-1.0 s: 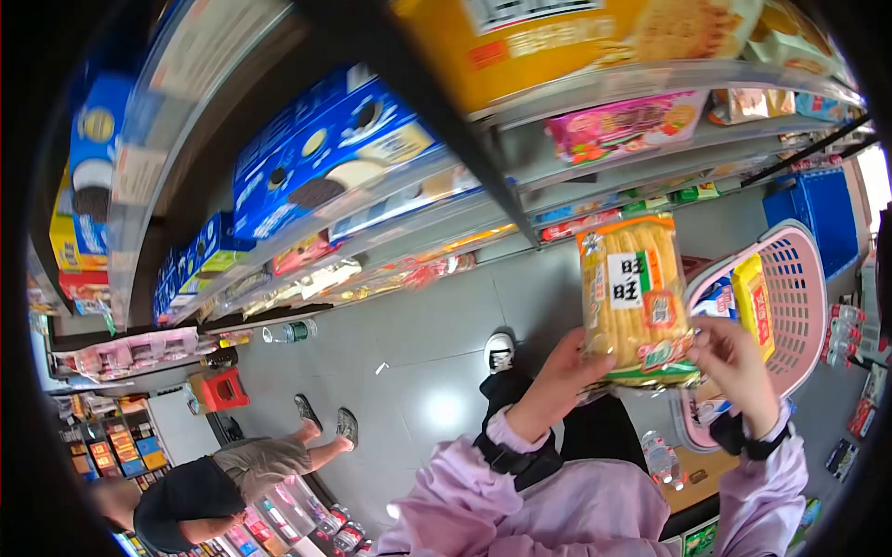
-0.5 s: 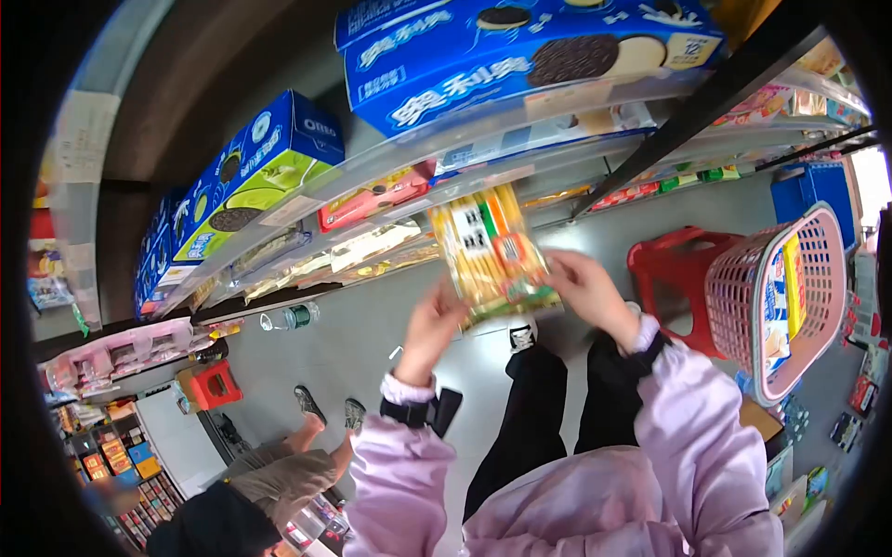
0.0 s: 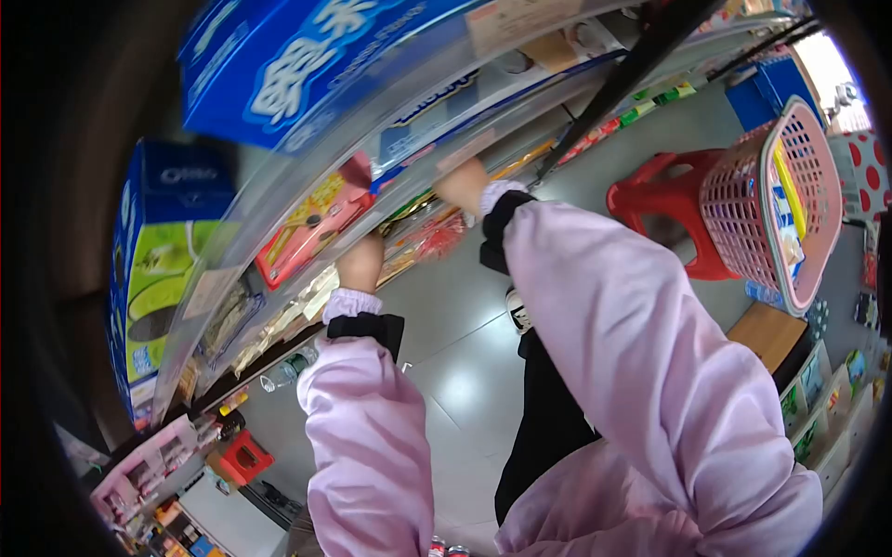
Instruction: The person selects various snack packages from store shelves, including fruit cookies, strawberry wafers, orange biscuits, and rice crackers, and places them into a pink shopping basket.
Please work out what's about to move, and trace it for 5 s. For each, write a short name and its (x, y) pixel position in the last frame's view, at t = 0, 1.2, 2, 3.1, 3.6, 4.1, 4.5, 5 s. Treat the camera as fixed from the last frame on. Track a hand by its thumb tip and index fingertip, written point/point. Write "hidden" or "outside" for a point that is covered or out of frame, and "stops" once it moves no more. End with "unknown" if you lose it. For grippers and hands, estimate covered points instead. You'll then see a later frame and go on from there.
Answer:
red-edged round rice cracker packs: hidden hidden (766, 29) (767, 38) (762, 50) (773, 51) (808, 71) (852, 125)
left hand: (372, 213)/(367, 200) (827, 93)/(820, 79) (756, 33)/(750, 27) (755, 28)/(755, 28) (726, 23)/(724, 32) (745, 31)/(746, 39) (787, 69)/(782, 68) (819, 186)/(791, 160)

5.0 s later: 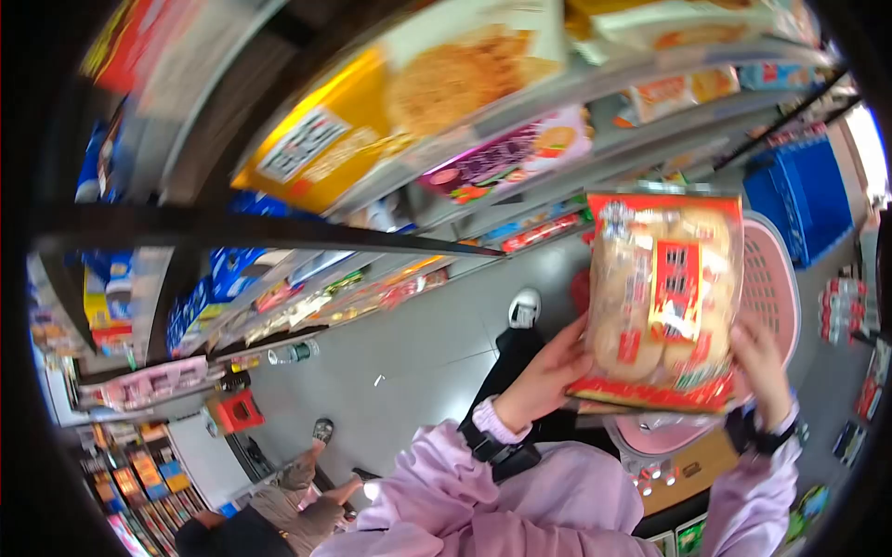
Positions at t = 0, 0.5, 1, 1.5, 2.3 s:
red-edged round rice cracker packs: (662, 301) (367, 352) (375, 292) (382, 259) (415, 282)
left hand: (594, 357)/(600, 316) (362, 396)/(367, 370) (357, 308)/(354, 281) (360, 248)/(361, 240) (567, 399)/(582, 385)
right hand: (731, 329)/(722, 313) (437, 364)/(445, 337) (401, 263)/(411, 243) (387, 234)/(394, 220) (648, 396)/(664, 378)

